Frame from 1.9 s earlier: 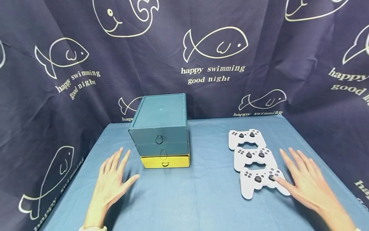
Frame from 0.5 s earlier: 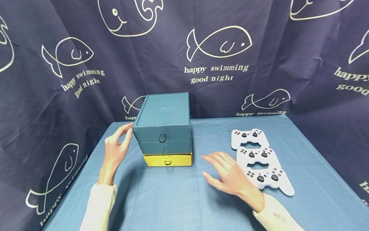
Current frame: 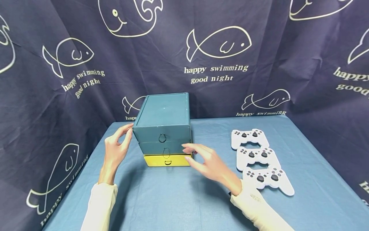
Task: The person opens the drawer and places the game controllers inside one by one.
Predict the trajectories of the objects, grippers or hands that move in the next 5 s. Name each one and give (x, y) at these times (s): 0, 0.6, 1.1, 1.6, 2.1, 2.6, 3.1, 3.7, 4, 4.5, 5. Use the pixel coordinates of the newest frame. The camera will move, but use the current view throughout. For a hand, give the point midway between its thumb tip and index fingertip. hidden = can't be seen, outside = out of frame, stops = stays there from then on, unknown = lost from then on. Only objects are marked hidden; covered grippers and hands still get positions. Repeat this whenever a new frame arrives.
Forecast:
teal plastic drawer with ring handle: (162, 135) (162, 135) (162, 135) (162, 134) (162, 135) (161, 138) (161, 142) (159, 146) (159, 149) (158, 153) (158, 156)
right hand: (187, 153) (169, 144) (162, 142) (161, 142) (161, 144) (161, 148) (160, 151) (159, 157) (159, 160) (158, 164) (158, 168)

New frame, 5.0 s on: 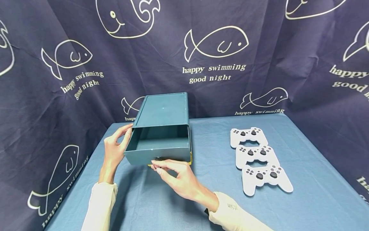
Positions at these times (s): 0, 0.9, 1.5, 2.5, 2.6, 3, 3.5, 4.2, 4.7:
teal plastic drawer with ring handle: (158, 156) (157, 162) (157, 166) (156, 170) stops
right hand: (158, 168) (157, 174) (157, 178) (157, 184) (157, 184) (162, 186) (194, 184) (255, 143) (273, 131)

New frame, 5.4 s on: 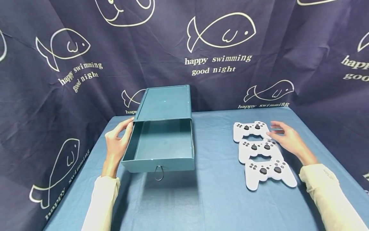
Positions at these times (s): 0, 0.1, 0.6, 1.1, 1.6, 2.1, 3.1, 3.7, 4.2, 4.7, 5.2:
white game controller: (251, 129) (251, 129) (251, 129) (251, 129) (251, 129) (252, 128) (253, 127) (255, 124) (254, 124) (251, 125) (244, 127)
right hand: (273, 127) (272, 128) (269, 130) (267, 129) (266, 128) (266, 128) (269, 128) (272, 125) (271, 125) (268, 127) (261, 129)

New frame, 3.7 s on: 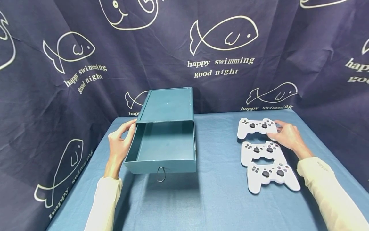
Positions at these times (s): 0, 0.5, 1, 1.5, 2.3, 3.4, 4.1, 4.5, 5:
white game controller: (258, 126) (257, 126) (253, 128) (246, 130) (235, 128) (211, 129) (198, 128) (190, 129) (184, 131)
right hand: (275, 128) (274, 128) (270, 129) (264, 131) (255, 129) (232, 128) (219, 128) (211, 130) (205, 131)

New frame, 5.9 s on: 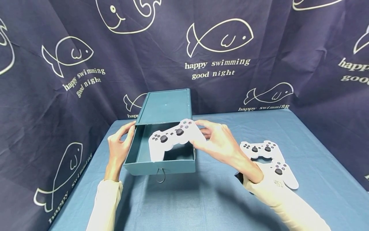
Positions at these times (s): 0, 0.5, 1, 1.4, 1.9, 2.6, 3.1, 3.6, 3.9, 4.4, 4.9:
white game controller: (174, 135) (172, 137) (175, 139) (175, 139) (172, 139) (166, 146) stops
right hand: (195, 132) (192, 133) (191, 136) (190, 137) (188, 141) (185, 139) (183, 148) (176, 163) (171, 177) (165, 184) (163, 185)

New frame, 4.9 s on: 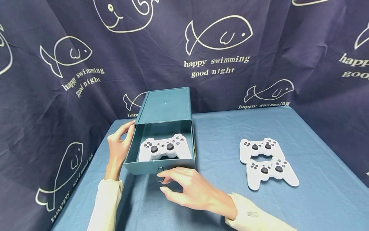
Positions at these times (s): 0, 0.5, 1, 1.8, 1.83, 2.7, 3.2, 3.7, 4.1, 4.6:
teal plastic drawer with ring handle: (160, 167) (160, 167) (160, 166) (160, 163) (160, 163) (160, 157) (161, 151) (162, 143) (163, 137) (164, 134)
right hand: (163, 183) (159, 181) (159, 181) (159, 176) (159, 176) (158, 169) (160, 162) (161, 154) (162, 148) (162, 144)

